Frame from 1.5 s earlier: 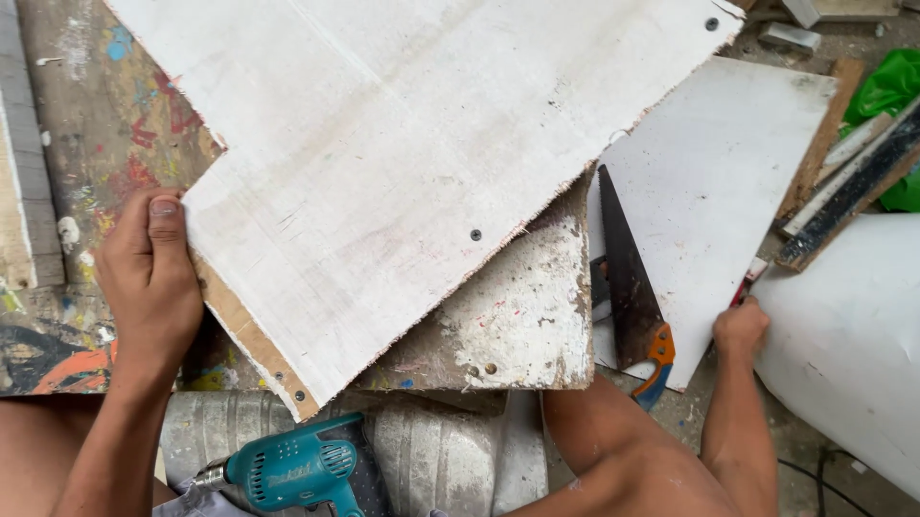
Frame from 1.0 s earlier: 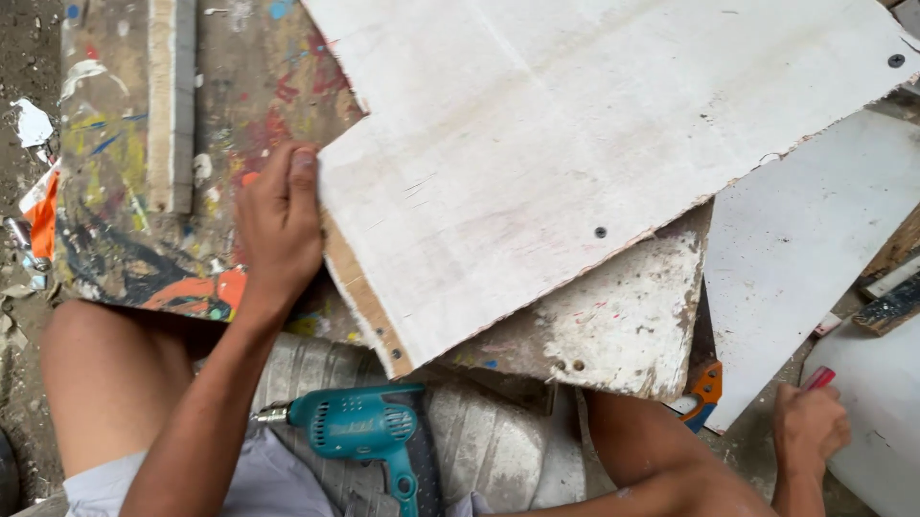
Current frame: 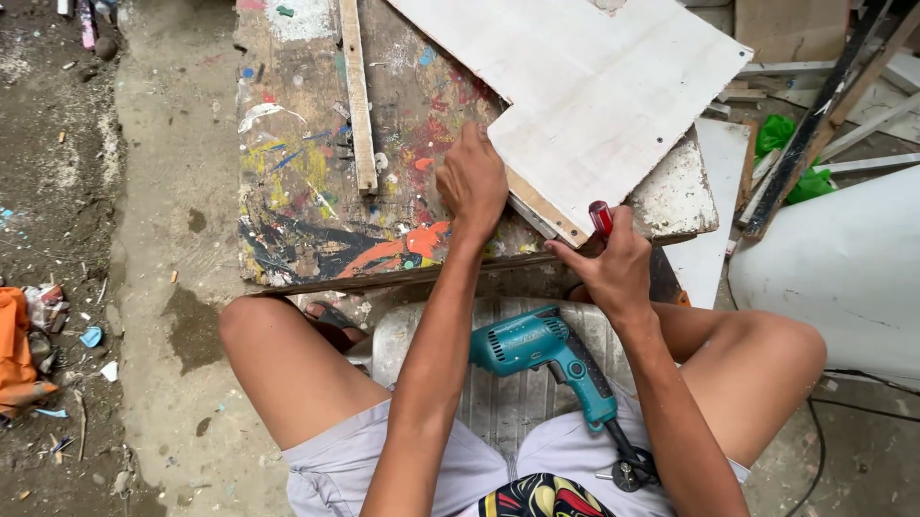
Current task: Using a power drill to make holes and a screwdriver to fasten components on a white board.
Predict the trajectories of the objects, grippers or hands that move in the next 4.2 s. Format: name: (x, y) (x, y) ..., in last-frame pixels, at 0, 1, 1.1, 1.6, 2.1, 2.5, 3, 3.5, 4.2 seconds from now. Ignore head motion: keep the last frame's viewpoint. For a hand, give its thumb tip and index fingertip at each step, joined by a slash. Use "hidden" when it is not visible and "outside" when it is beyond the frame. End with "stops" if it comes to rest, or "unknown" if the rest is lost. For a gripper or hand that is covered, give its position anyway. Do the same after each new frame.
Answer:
white notched plywood board: (589, 79) (616, 101) (614, 101) (604, 109) (605, 109) (608, 116) (607, 121) (605, 125) (609, 136)
red-handled screwdriver: (602, 221) (616, 247) (616, 250) (620, 256) (603, 266) (611, 276) (609, 281) (601, 286) (596, 293)
left hand: (475, 132)/(485, 147) (502, 129)/(504, 148) (502, 127)/(504, 147) (502, 136)/(497, 151) (493, 124)/(501, 141) (494, 124)/(500, 140) (498, 122)/(500, 140) (500, 132)/(494, 150) (501, 130)/(500, 137)
right hand: (556, 245)/(603, 229) (569, 256)/(615, 248) (570, 257)/(616, 248) (567, 262)/(616, 251) (565, 254)/(592, 226) (572, 254)/(594, 235) (572, 256)/(594, 241) (565, 259)/(595, 242) (564, 263)/(593, 251)

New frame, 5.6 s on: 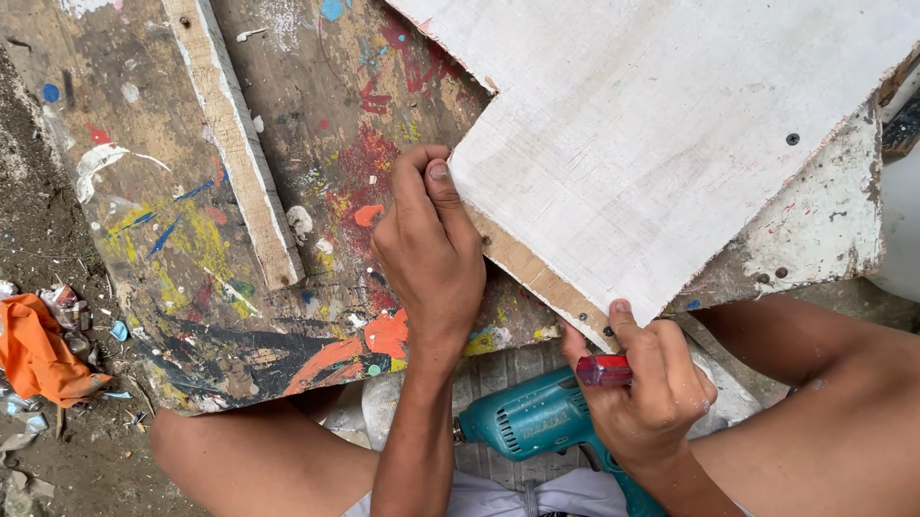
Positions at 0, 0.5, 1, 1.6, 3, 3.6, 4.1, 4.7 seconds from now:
white notched plywood board: (647, 108) (650, 126) (635, 62) (547, 22) (597, 86) (595, 95) (579, 94) (580, 97)
red-handled screwdriver: (607, 371) (653, 339) (645, 327) (430, 293) (594, 281) (565, 306) (733, 347) (736, 458)
left hand: (433, 169)/(439, 155) (443, 191)/(438, 172) (411, 158)/(427, 154) (441, 201)/(429, 182) (448, 206)/(410, 183) (448, 213)/(410, 192) stops
right hand: (569, 324)/(615, 308) (592, 342)/(631, 306) (588, 333)/(630, 329) (394, 301)/(393, 282) (618, 311)/(628, 307) (589, 322)/(615, 308) (674, 366)/(670, 351) (695, 479)/(703, 417)

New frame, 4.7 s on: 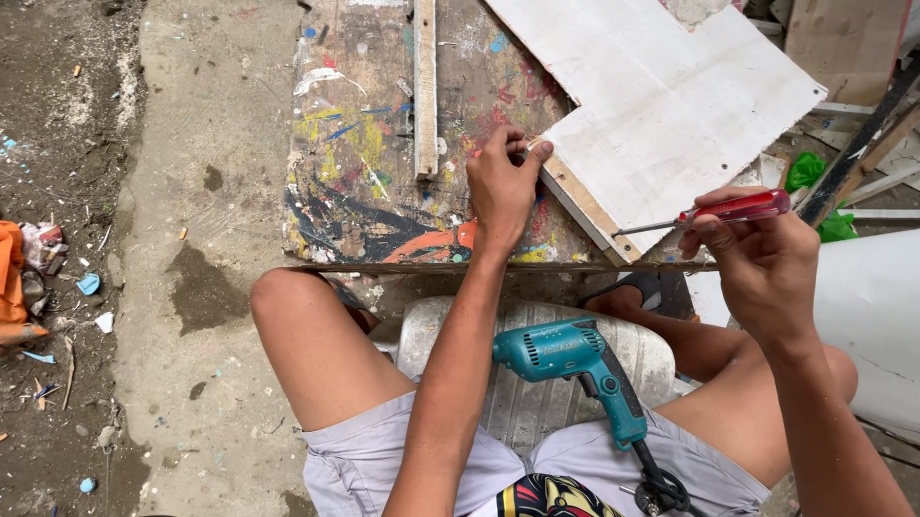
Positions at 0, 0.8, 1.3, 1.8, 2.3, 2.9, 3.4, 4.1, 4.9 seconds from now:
red-handled screwdriver: (719, 211) (717, 211) (702, 212) (711, 211) (712, 227) (706, 220) (711, 233) (693, 245) (682, 259)
left hand: (550, 145)/(524, 135) (551, 147)/(524, 134) (548, 146)/(524, 134) (549, 146)/(523, 133) (549, 146)/(526, 134) (548, 148)/(533, 136) (558, 164)/(540, 153) (584, 201)/(542, 141) (584, 207)/(539, 146)
right hand: (701, 221)/(702, 205) (735, 222)/(710, 190) (743, 224)/(737, 179) (730, 197)/(737, 151) (750, 226)/(787, 229) (760, 237)/(742, 202) (736, 255)/(722, 215) (742, 232)/(716, 231) (732, 277)/(698, 267)

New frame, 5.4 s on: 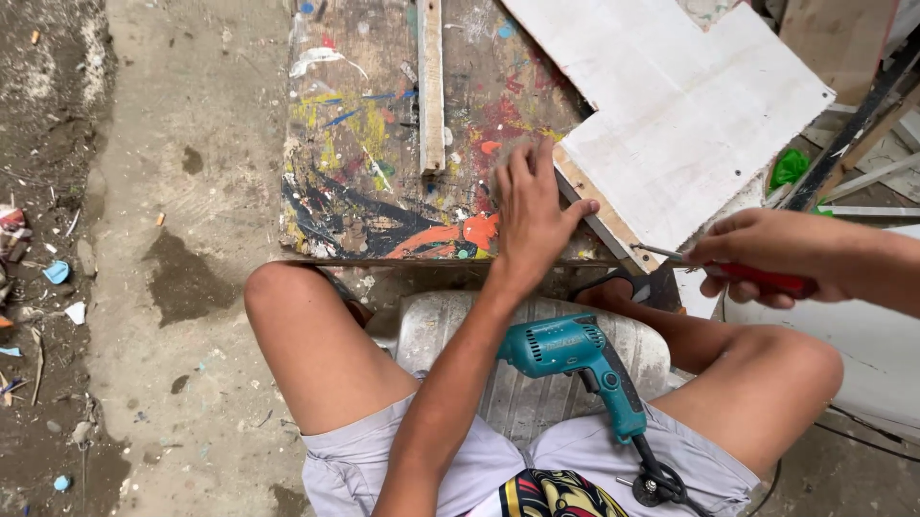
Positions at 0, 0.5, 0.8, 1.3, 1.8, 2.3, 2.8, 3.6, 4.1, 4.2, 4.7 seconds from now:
white notched plywood board: (658, 83) (672, 90) (671, 88) (679, 83) (698, 92) (719, 81) (730, 88) (739, 88) (747, 95) (755, 92) (747, 94)
red-handled screwdriver: (733, 271) (741, 228) (728, 242) (739, 247) (738, 241) (747, 250) (745, 239) (723, 264) (725, 270) (730, 268) (735, 258)
left hand: (598, 203)/(560, 138) (674, 251)/(671, 246) (667, 252)/(680, 246) (668, 251)/(693, 244) (729, 258)/(743, 241) (732, 267)/(724, 247) (728, 268)/(716, 246) (737, 288)/(762, 242) (713, 274)/(775, 261) (733, 294)/(784, 259) (721, 265)/(748, 248)
right hand: (688, 254)/(693, 273) (745, 239)/(740, 212) (757, 237)/(780, 243) (783, 264)/(783, 248) (776, 263)/(752, 232) (729, 268)/(761, 250) (722, 254)/(761, 254) (747, 258)/(799, 287) (744, 273)/(768, 280) (756, 258)/(769, 303) (740, 270)/(780, 263)

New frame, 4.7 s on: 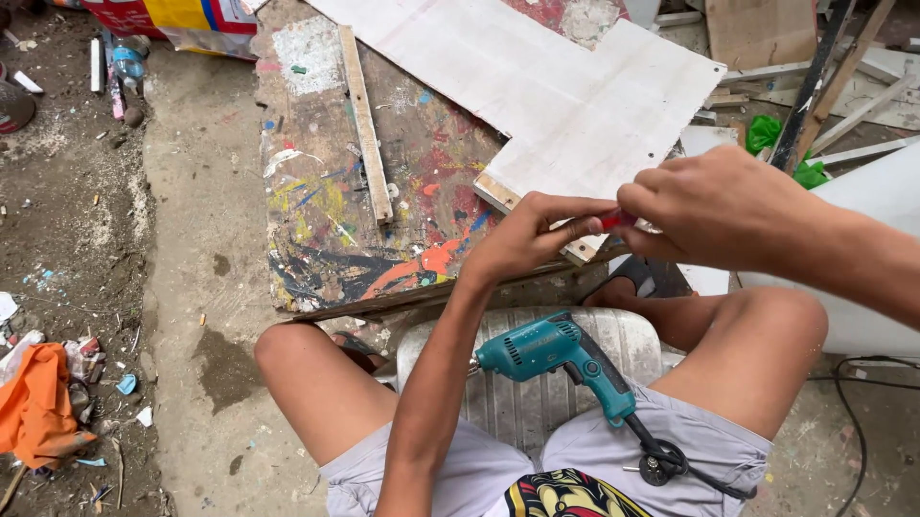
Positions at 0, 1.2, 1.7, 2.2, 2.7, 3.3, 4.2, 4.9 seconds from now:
white notched plywood board: (566, 93) (563, 99) (562, 97) (562, 98) (555, 96) (548, 96) stops
red-handled screwdriver: (615, 220) (599, 228) (597, 236) (607, 222) (599, 223) (614, 222) (598, 236) (603, 228)
left hand: (601, 228)/(622, 208) (599, 237)/(609, 209) (605, 257)/(615, 238) (611, 239)/(615, 227) (582, 234)/(585, 219) (555, 245)/(558, 227) stops
right hand: (620, 227)/(653, 213) (629, 214)/(634, 214) (620, 231)/(633, 230) (617, 226)/(622, 205) (648, 222)/(623, 221) (619, 234)/(629, 212) (623, 230)/(628, 228) (623, 233)/(606, 236)

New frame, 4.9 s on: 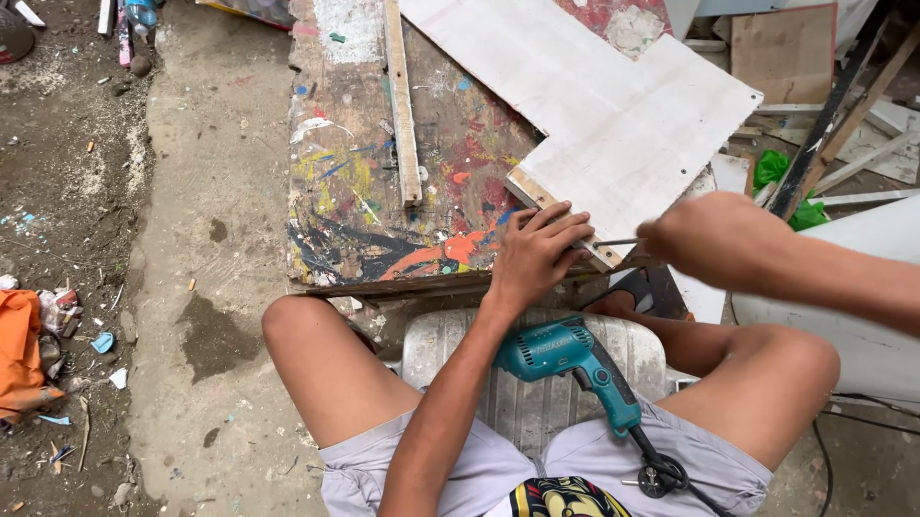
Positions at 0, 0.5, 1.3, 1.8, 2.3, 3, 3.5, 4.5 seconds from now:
red-handled screwdriver: (640, 240) (619, 245) (634, 236) (629, 234) (618, 243) (623, 239) (628, 239) (620, 251)
left hand: (583, 249)/(591, 232) (583, 246)/(590, 232) (585, 248)/(591, 231) (583, 245)/(591, 231) (583, 244)/(589, 231) (587, 245)/(590, 236) (543, 197)/(521, 179) (535, 181)/(515, 170)
right hand: (661, 248)/(641, 248) (651, 240)/(642, 243) (635, 238)/(649, 237) (648, 236)/(642, 239) (650, 238)/(647, 241) (654, 236)/(655, 248) (671, 224)/(655, 235) (660, 245)/(655, 258)

